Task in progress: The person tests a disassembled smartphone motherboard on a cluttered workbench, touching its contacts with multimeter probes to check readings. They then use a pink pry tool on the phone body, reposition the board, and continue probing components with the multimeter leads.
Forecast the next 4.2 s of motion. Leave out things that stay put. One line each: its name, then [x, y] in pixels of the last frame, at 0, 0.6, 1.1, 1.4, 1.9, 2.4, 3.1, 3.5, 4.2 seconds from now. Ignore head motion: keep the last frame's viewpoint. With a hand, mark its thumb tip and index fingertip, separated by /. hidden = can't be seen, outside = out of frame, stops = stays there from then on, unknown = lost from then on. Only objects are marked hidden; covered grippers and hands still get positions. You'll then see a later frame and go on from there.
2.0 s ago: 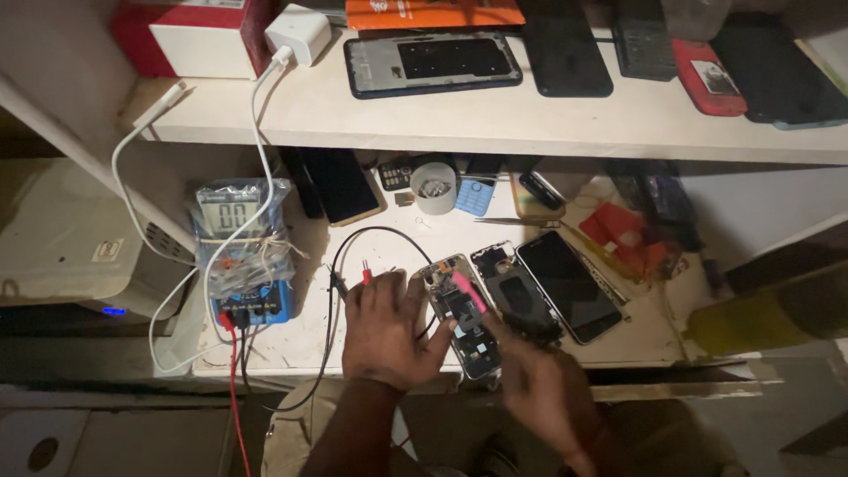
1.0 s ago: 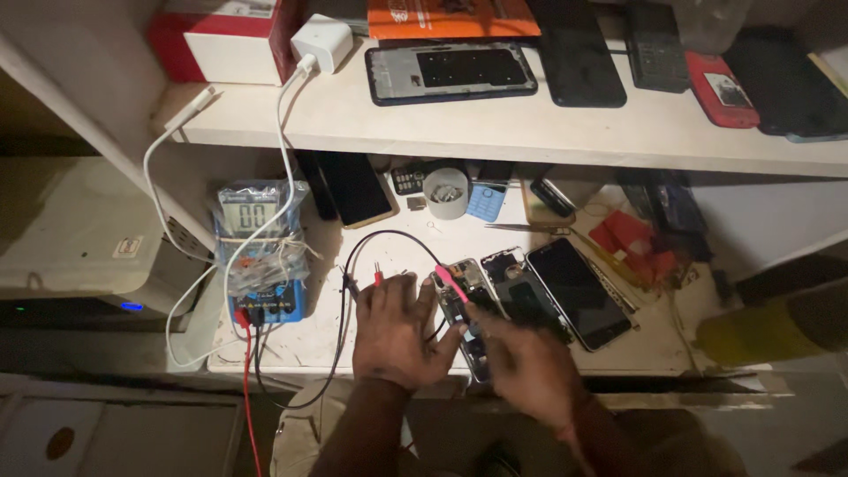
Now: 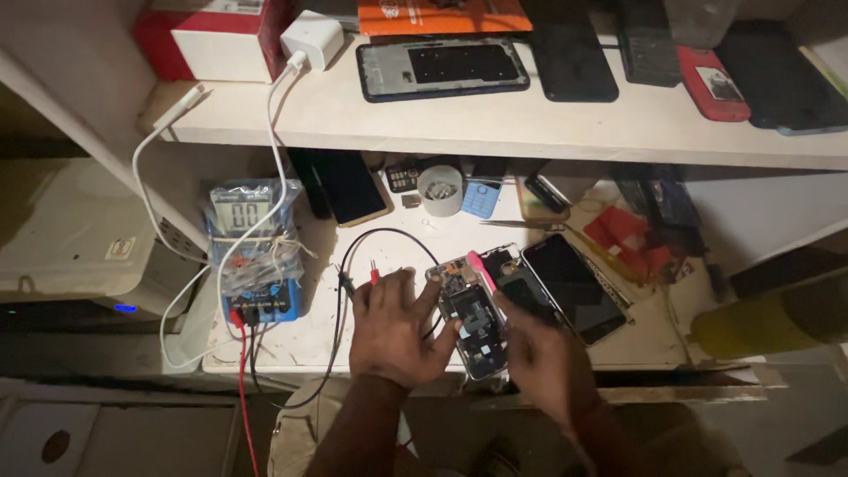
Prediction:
pink toothbrush-like tool: [497, 298] [496, 298] [499, 299] [511, 323] [495, 317] [474, 336] [477, 309] [472, 307] [467, 307]
left hand: [454, 327]/[433, 279] [457, 326]/[434, 278] [456, 329]/[435, 279] [457, 325]/[432, 276] [463, 334]/[429, 277] [460, 331]/[416, 269] stops
right hand: [506, 340]/[496, 299] [513, 340]/[498, 293] [518, 341]/[500, 294] [529, 359]/[512, 318] [506, 357]/[491, 314] [501, 371]/[477, 327] [499, 353]/[478, 308] [488, 349]/[469, 306] [485, 349]/[467, 306]

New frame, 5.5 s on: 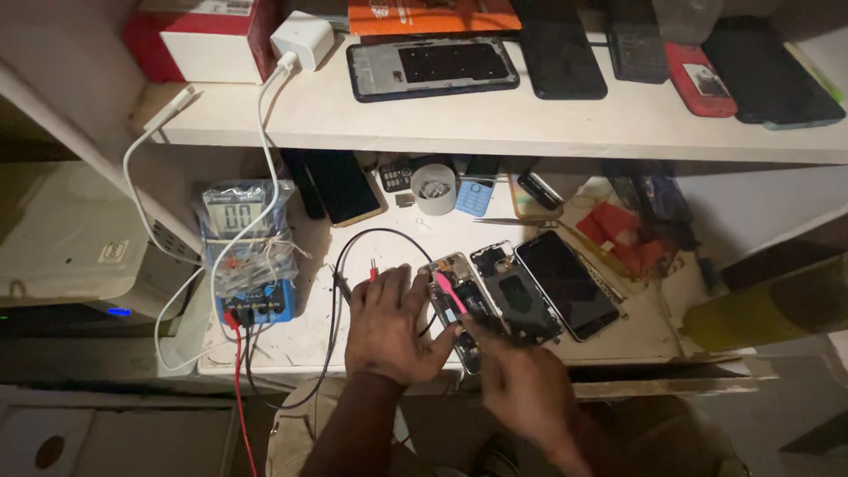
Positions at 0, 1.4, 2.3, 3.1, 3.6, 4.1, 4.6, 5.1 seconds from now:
pink toothbrush-like tool: [469, 318] [486, 308] [485, 309] [479, 317] [483, 307] [476, 320] [471, 315] [469, 313]

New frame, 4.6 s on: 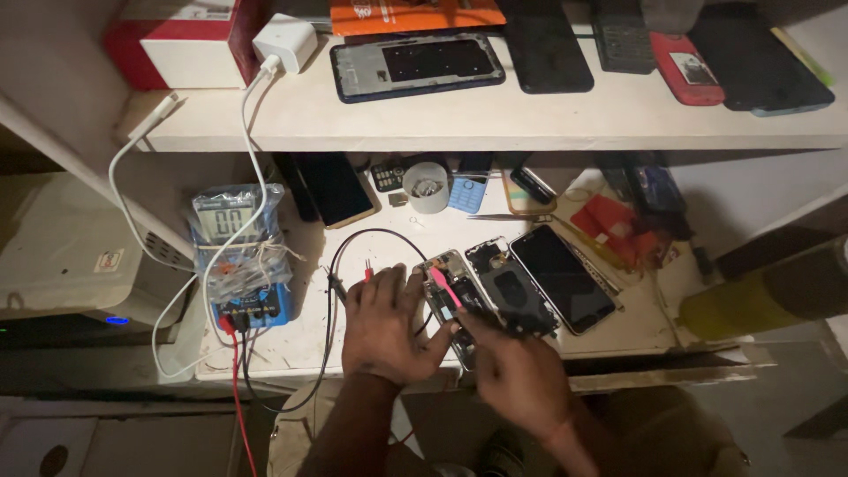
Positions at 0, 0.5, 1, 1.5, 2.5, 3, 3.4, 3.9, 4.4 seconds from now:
pink toothbrush-like tool: [464, 313] [461, 311] [468, 319] [461, 325] [490, 308] [499, 305] [498, 305] [485, 287] [472, 284]
right hand: [484, 356]/[462, 311] [480, 348]/[457, 313] [492, 353]/[467, 312] [487, 362]/[460, 317] [506, 344]/[488, 302] [513, 342]/[495, 300] [514, 345]/[494, 300] [498, 321]/[481, 282] [493, 316]/[478, 282]

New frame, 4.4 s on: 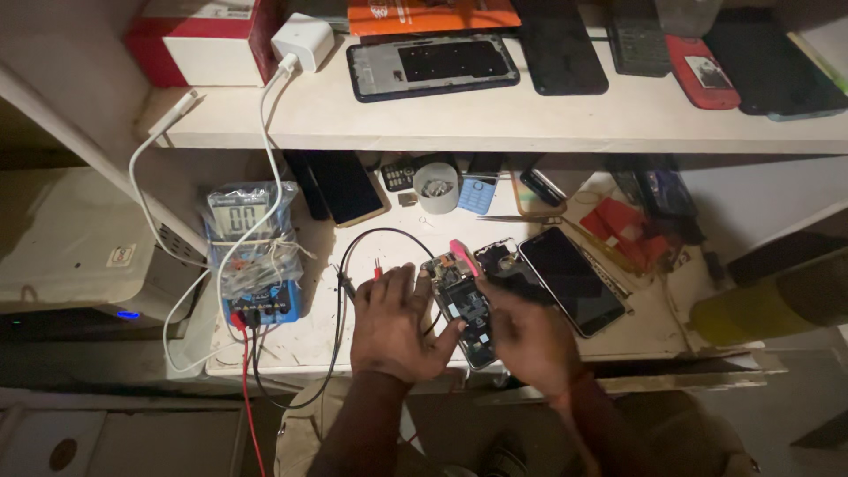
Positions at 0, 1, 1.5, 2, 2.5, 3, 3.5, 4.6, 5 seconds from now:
pink toothbrush-like tool: [482, 285] [580, 266] [587, 268] stops
red multimeter probe: [379, 277] [379, 277] [379, 277] [379, 277] [379, 277] [391, 327] [456, 348] [515, 367] [470, 395]
black multimeter probe: [347, 285] [347, 285] [347, 285] [347, 285] [352, 312] [359, 315] [413, 311] [387, 353] [414, 376]
left hand: [459, 325]/[422, 275] [441, 332]/[419, 273] [444, 324]/[415, 275] [429, 319]/[409, 278] [352, 354]/[356, 302] [363, 342]/[373, 327] [421, 346]/[421, 316] [399, 350]/[414, 338] [403, 379]/[447, 353]
right hand: [504, 317]/[490, 283] [573, 302]/[577, 276] [470, 362]/[477, 319] [456, 373]/[458, 348] [408, 390]/[410, 373] [415, 385]/[426, 382] [495, 374]/[477, 362] [511, 377]/[490, 370] [466, 430]/[462, 397]

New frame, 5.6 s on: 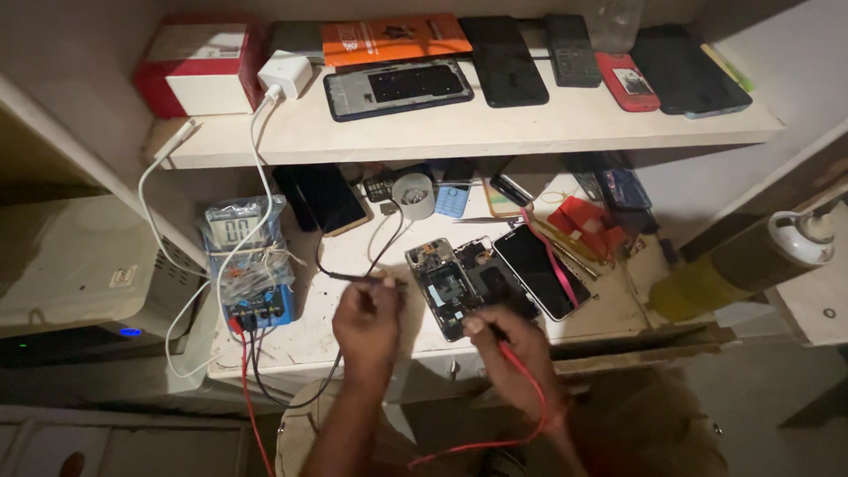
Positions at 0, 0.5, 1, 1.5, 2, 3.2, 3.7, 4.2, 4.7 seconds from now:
red multimeter probe: [496, 339] [454, 263] [449, 271] stops
left hand: [389, 283]/[390, 286] [390, 267]/[382, 261] [389, 266]/[382, 262] [396, 269]/[385, 264] [399, 270]/[392, 262] [401, 270]/[399, 264] stops
right hand: [472, 326]/[466, 323] [450, 267]/[454, 256] [447, 276]/[446, 268] stops

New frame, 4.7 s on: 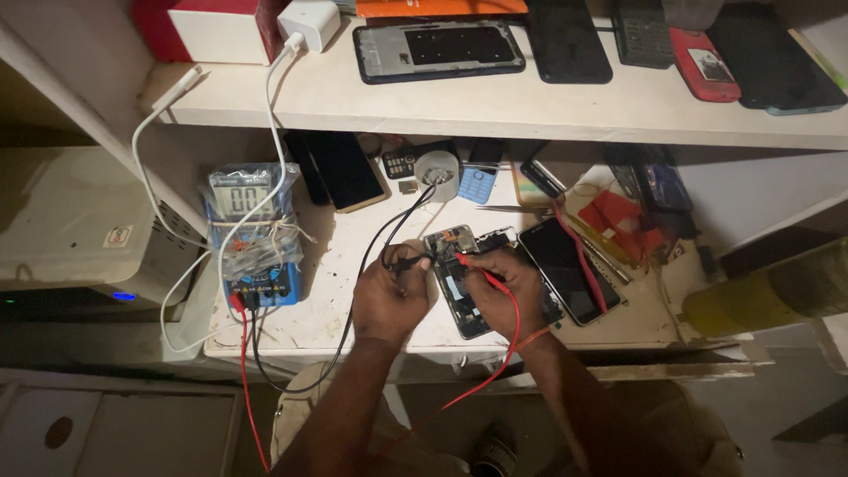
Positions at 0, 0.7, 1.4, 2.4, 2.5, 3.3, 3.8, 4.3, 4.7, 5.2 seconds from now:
black multimeter probe: [407, 262] [407, 262] [408, 263] [408, 263] [408, 263] [414, 269] [414, 268] [415, 268] [422, 270] [427, 260]
left hand: [425, 262]/[421, 259] [425, 264]/[417, 259] [425, 263]/[417, 258] [426, 261]/[418, 257] [427, 262]/[419, 260] [432, 262]/[431, 257] [433, 263]/[431, 258] [432, 264]/[432, 256] [439, 271]/[433, 262] [436, 292]/[446, 249]
right hand: [471, 273]/[467, 261] [471, 274]/[465, 261] [472, 273]/[468, 263] [471, 274]/[466, 262] [470, 274]/[466, 262] [471, 273]/[466, 260] [471, 273]/[466, 261] [471, 272]/[467, 261] [476, 276]/[461, 245] [493, 276]/[480, 252]

